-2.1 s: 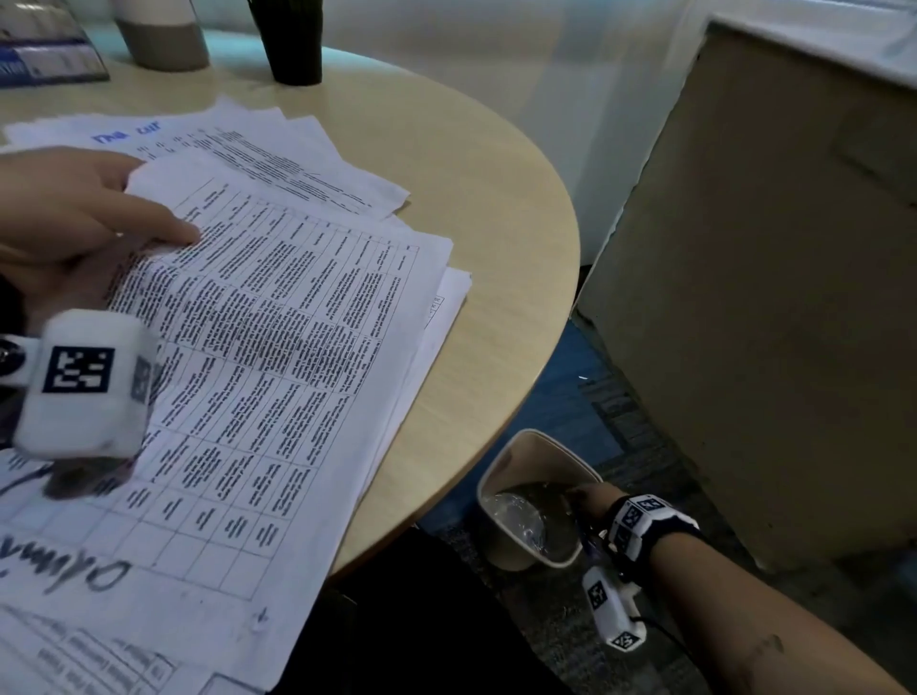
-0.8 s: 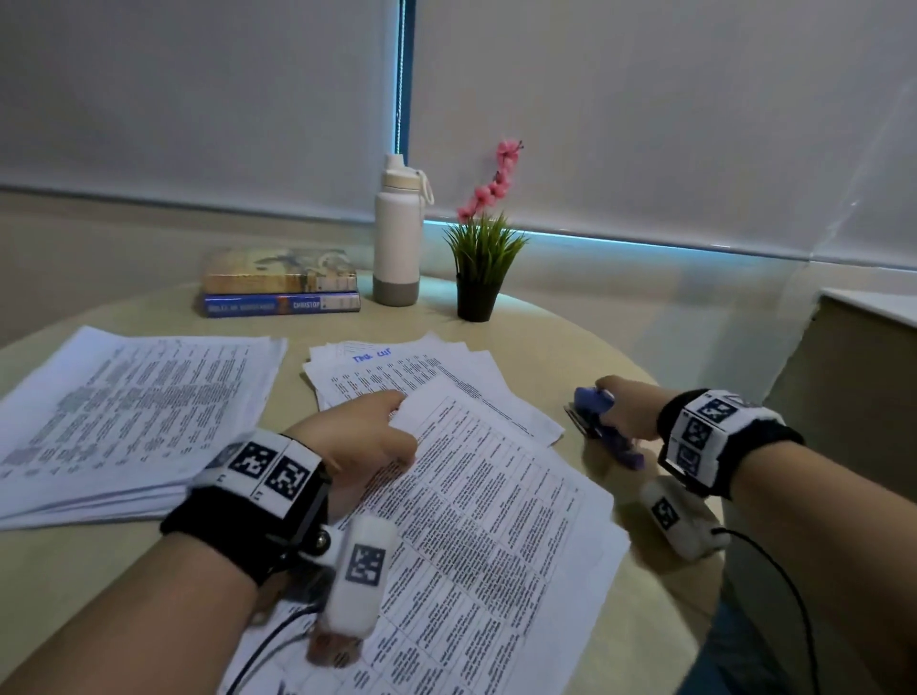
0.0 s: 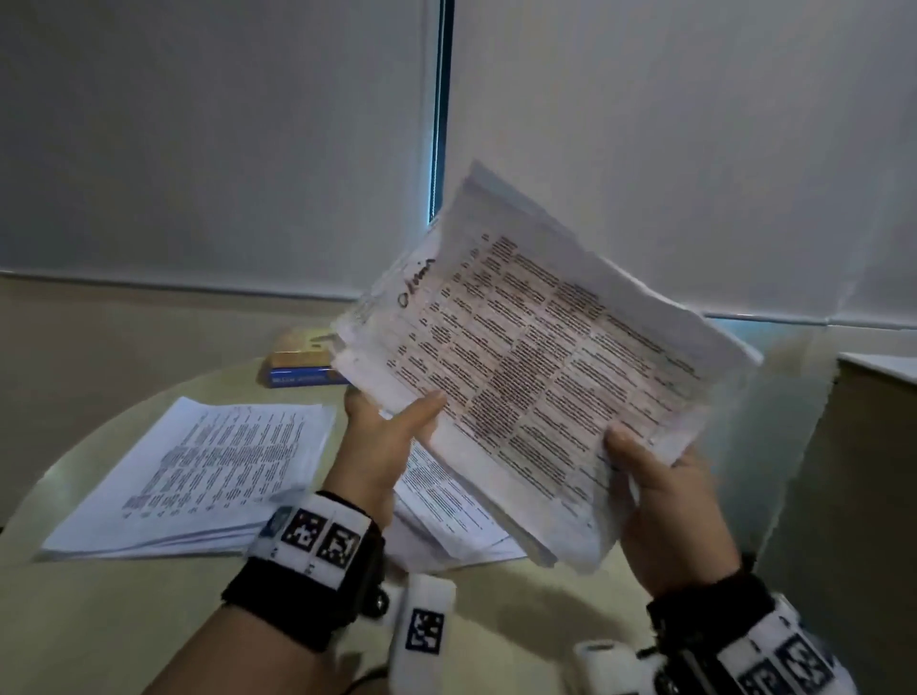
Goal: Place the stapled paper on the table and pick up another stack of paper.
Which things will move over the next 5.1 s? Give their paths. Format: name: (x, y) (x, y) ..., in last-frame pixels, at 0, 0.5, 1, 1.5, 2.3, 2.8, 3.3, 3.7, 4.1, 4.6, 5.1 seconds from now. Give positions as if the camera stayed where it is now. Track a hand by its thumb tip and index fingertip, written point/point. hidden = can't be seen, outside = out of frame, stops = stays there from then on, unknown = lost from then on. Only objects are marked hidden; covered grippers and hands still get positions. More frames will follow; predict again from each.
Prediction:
blue stapler: (621, 484) (623, 483) (623, 483) (623, 483) (623, 483) (623, 483) (623, 483) (623, 483) (623, 483) (604, 420) (482, 402)
paper stack marked "admin" in black cursive: (533, 370) (506, 422) (537, 423) (538, 482) (545, 484) (551, 499) (551, 529) (535, 575) (525, 596) (528, 600) (534, 603)
left hand: (447, 395)/(389, 372) (463, 380)/(452, 354) (471, 386)/(464, 353) (464, 340)/(455, 269) (463, 321)/(453, 301) (461, 323)/(458, 300) (461, 387)/(477, 382) (454, 446)/(464, 425) (448, 473)/(460, 448) (452, 483)/(468, 442) (456, 485)/(477, 467)
right hand: (608, 437)/(598, 397) (627, 442)/(626, 394) (634, 419)/(619, 389) (635, 386)/(679, 320) (672, 349)/(701, 318) (646, 460)/(603, 426) (623, 482)/(594, 458) (591, 533)/(589, 531) (623, 450)/(636, 456) (601, 412)/(606, 405) (479, 368)/(481, 367)

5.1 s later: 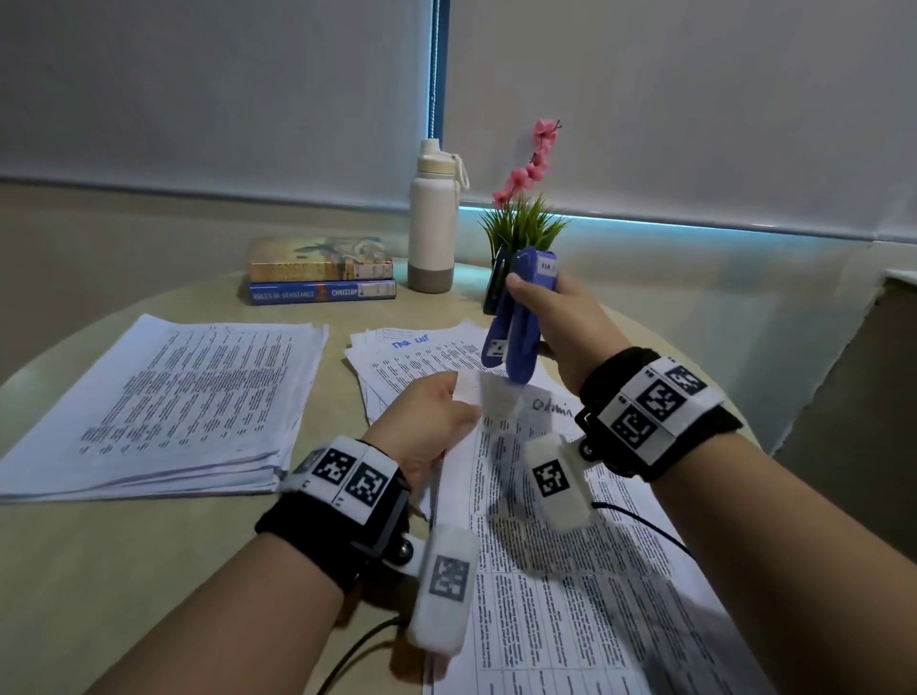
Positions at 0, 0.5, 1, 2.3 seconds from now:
blue stapler: (520, 315) (504, 337) (492, 329) (682, 365)
paper stack marked "admin" in black cursive: (566, 545) (559, 547) (560, 551) (533, 525)
left hand: (474, 416)/(499, 396) (483, 413)/(497, 400) (495, 412)/(495, 380) (444, 411)/(472, 394)
right hand: (505, 276)/(506, 277) (475, 296)/(486, 288) (464, 274)/(472, 282) (657, 355)/(674, 354)

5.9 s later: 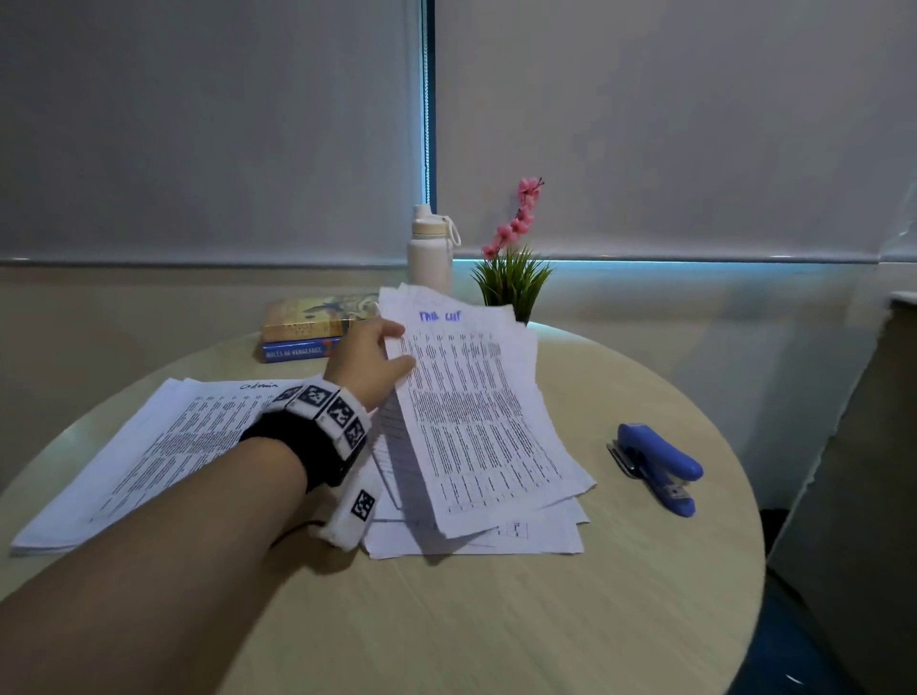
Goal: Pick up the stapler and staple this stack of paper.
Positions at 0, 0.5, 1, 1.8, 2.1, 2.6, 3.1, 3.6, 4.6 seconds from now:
blue stapler: (656, 467) hidden hidden (656, 464) (620, 381) (495, 396) (481, 392) (472, 388) (521, 378)
paper stack marked "Task List" in blue: hidden (564, 387) (561, 440) (529, 537) (534, 538) (555, 540) (529, 538) (529, 530) (495, 499)

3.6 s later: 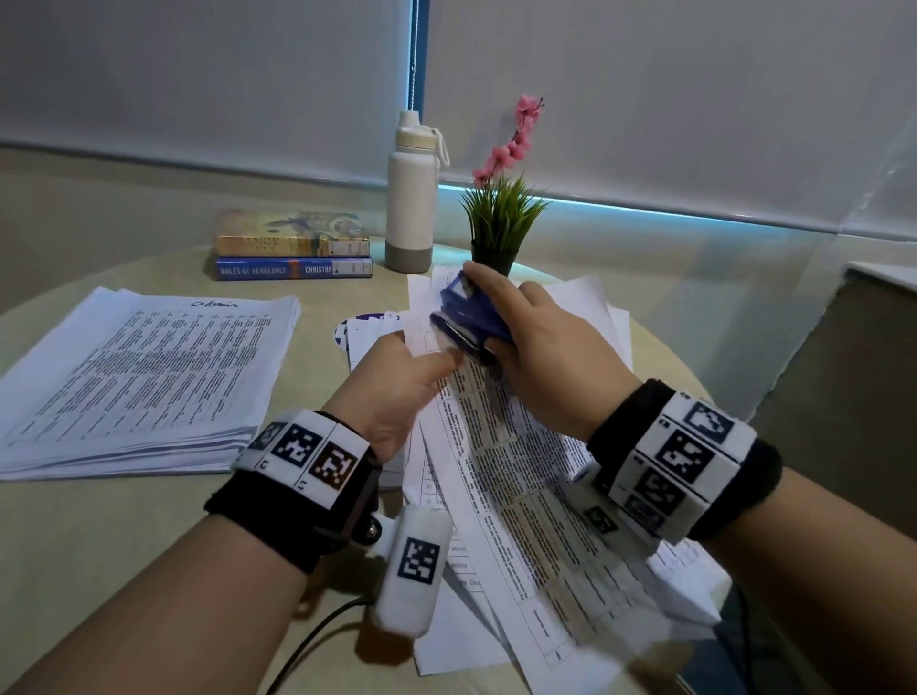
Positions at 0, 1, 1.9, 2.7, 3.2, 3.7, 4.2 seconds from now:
blue stapler: (473, 318) (525, 311) (691, 431) (626, 372) (553, 371) (544, 375) (534, 365)
paper stack marked "Task List" in blue: (533, 466) (497, 434) (507, 374) (548, 500) (537, 510) (535, 509) (540, 502)
left hand: (457, 355)/(471, 342) (432, 353)/(445, 335) (349, 335)/(352, 295) (495, 412)/(506, 397) (500, 422)/(503, 416) (499, 421)/(499, 419) (506, 413)/(510, 406)
right hand: (490, 332)/(470, 256) (520, 305)/(513, 296) (724, 423)/(661, 399) (636, 388)/(638, 354) (570, 395)/(557, 351) (559, 394)/(541, 361) (544, 390)/(537, 347)

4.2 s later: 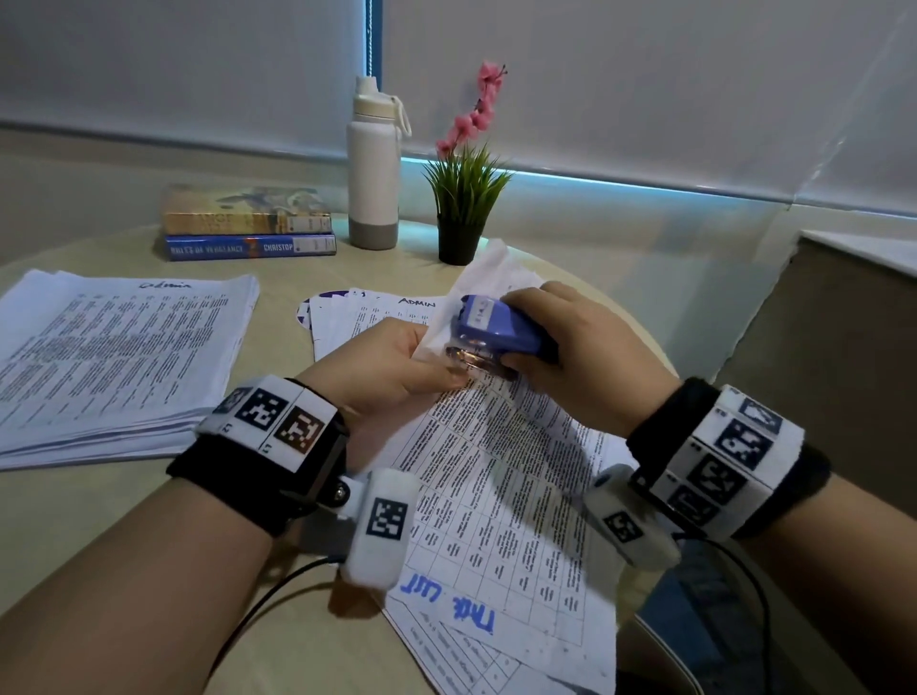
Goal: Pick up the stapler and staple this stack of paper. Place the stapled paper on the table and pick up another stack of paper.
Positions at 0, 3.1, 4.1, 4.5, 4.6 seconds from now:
blue stapler: (499, 335) (744, 625) (711, 359) stops
paper stack marked "Task List" in blue: (504, 466) (454, 410) (465, 414) (496, 372) (499, 292)
left hand: (470, 382)/(473, 374) (419, 354)/(417, 347) (391, 370)/(410, 338) (430, 262)/(455, 203) (390, 214)/(372, 86)
right hand: (506, 357)/(498, 315) (735, 614)/(749, 577) (594, 324)/(610, 284) (579, 304)/(575, 286) (603, 264)/(592, 251)

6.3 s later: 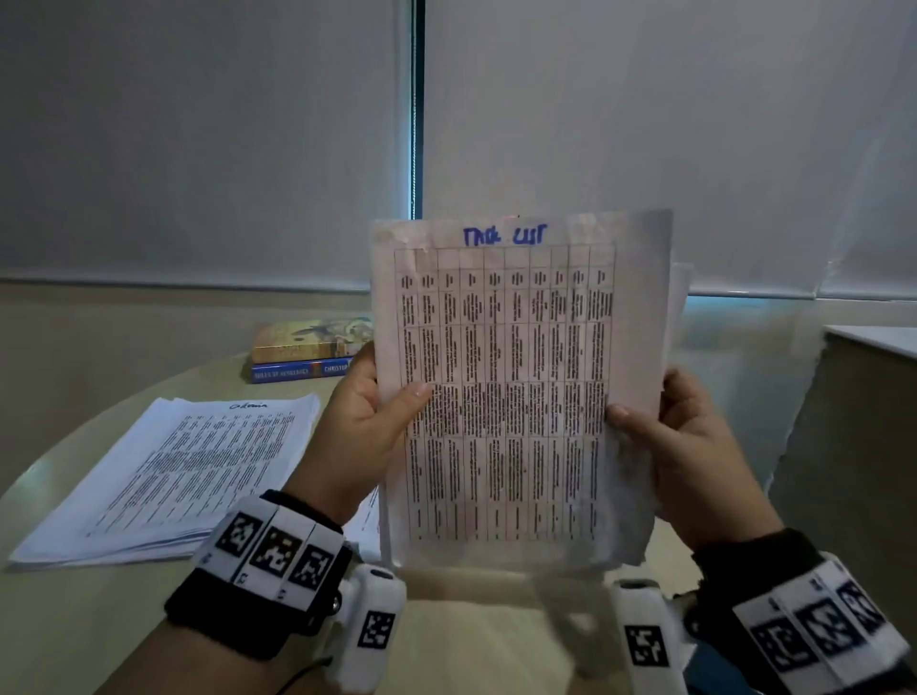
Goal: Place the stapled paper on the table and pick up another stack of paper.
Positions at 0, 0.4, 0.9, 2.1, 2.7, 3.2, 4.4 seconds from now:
blue stapler: (637, 479) (637, 479) (637, 479) (637, 479) (637, 479) (637, 479) (564, 351)
paper stack marked "Task List" in blue: (516, 398) (518, 422) (515, 408) (503, 459) (516, 550) (521, 566) (496, 568)
left hand: (420, 386)/(425, 351) (424, 373)/(431, 350) (427, 398)/(432, 379) (422, 298)/(433, 284) (443, 396)/(455, 388) (434, 420)/(443, 398) (424, 464)/(439, 466)
right hand: (615, 406)/(614, 376) (615, 400)/(598, 367) (593, 422)/(578, 390) (570, 478)/(553, 440) (588, 399)/(582, 390) (587, 413)/(579, 407) (566, 343)/(573, 326)

